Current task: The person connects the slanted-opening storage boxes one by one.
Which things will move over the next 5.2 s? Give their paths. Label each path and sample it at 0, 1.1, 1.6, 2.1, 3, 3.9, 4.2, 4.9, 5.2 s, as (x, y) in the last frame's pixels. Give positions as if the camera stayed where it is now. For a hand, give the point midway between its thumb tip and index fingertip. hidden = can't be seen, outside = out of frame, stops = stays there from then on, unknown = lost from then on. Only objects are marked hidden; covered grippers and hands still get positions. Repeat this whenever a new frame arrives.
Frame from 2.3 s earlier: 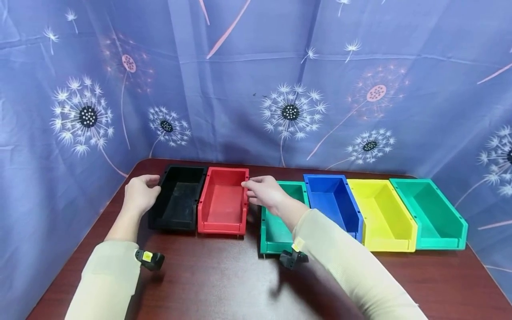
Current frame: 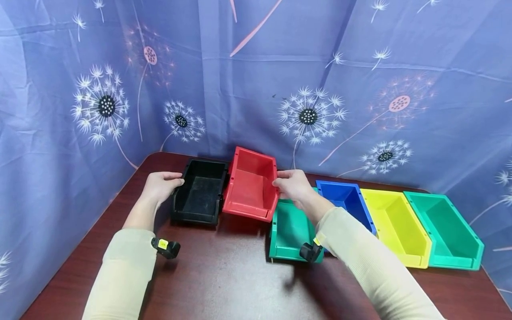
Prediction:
red storage bin: (251, 185) (248, 183) (248, 182) (248, 184) (237, 186) (236, 191) (235, 191) (237, 195) (237, 197)
right hand: (275, 178) (266, 171) (245, 168) (232, 168) (224, 168) (226, 174) (226, 174) (238, 186) (243, 189)

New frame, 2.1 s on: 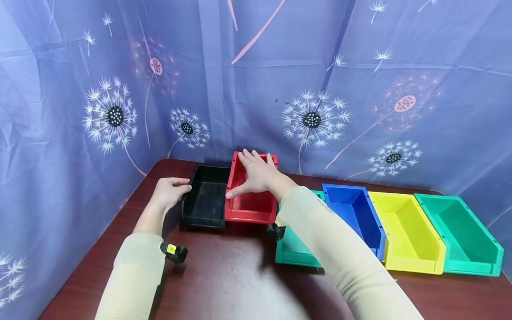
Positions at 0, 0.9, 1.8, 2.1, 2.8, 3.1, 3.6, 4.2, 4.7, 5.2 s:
red storage bin: (252, 188) (242, 190) (240, 195) (240, 195) (242, 199) (242, 201) (246, 202) (246, 204) (246, 205) (247, 213)
right hand: (236, 172) (228, 172) (231, 179) (231, 179) (243, 190) (248, 193) (249, 194) (234, 183) (232, 185) (233, 192)

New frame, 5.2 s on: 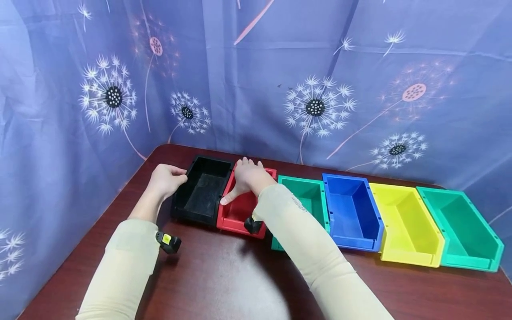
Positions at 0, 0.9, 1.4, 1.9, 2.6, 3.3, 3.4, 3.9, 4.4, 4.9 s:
black storage bin: (202, 189) (202, 192) (199, 191) (196, 190) (185, 189) (185, 188) (184, 188) (188, 187) (189, 187) (193, 188)
red storage bin: (246, 201) (247, 197) (247, 197) (247, 197) (231, 192) (231, 191) (231, 191) (231, 191) (233, 192) (237, 193)
green storage bin: (301, 213) (301, 213) (302, 217) (297, 213) (287, 209) (286, 193) (286, 190) (285, 188) (286, 189) (289, 190)
left hand: (188, 176) (187, 176) (184, 176) (180, 175) (169, 174) (168, 174) (168, 173) (169, 172) (173, 172) (176, 173)
right hand: (233, 180) (289, 176) (324, 188) (324, 209) (315, 200) (314, 182) (313, 179) stops

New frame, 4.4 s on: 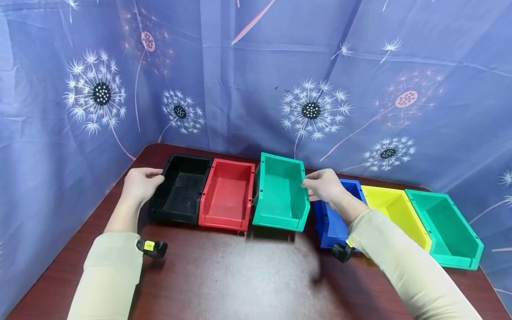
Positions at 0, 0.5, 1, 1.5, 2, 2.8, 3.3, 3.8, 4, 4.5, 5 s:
black storage bin: (182, 189) (186, 190) (189, 190) stops
red storage bin: (228, 195) (232, 195) (235, 197) stops
green storage bin: (282, 192) (285, 192) (288, 192) (290, 194) (291, 194) (293, 200) (291, 199) (290, 198) (289, 200) (287, 203) (286, 206)
left hand: (165, 173) (168, 174) (171, 174) (174, 175) (175, 175) stops
right hand: (307, 180) (310, 180) (311, 181) (302, 171) (280, 172) (277, 176) unknown

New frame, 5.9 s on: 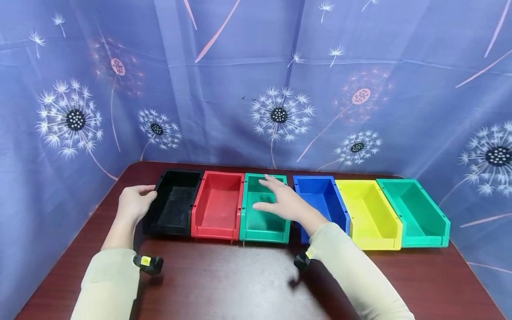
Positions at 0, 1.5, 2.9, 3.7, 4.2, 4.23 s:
blue storage bin: (322, 208) (319, 211) (309, 210) (314, 200) stops
right hand: (259, 192) (334, 199) (330, 197) (337, 196) stops

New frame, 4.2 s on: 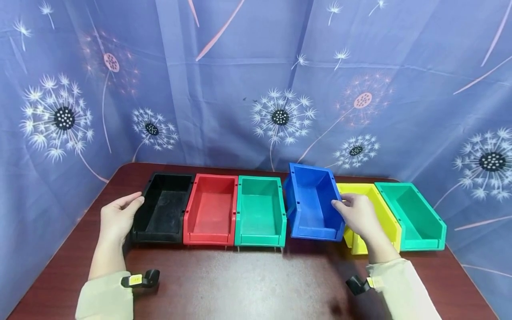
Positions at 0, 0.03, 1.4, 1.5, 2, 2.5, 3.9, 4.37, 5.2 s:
blue storage bin: (314, 203) (314, 203) (309, 202) (309, 202) (313, 204) (312, 204) (309, 213) stops
yellow storage bin: (370, 218) (370, 218) (370, 218) (370, 218) (370, 218) (370, 218) (370, 218) (369, 217) (354, 212)
right hand: (338, 199) (338, 199) (314, 193) (309, 192) (295, 188) (294, 190) (293, 201) (343, 196) (376, 202)

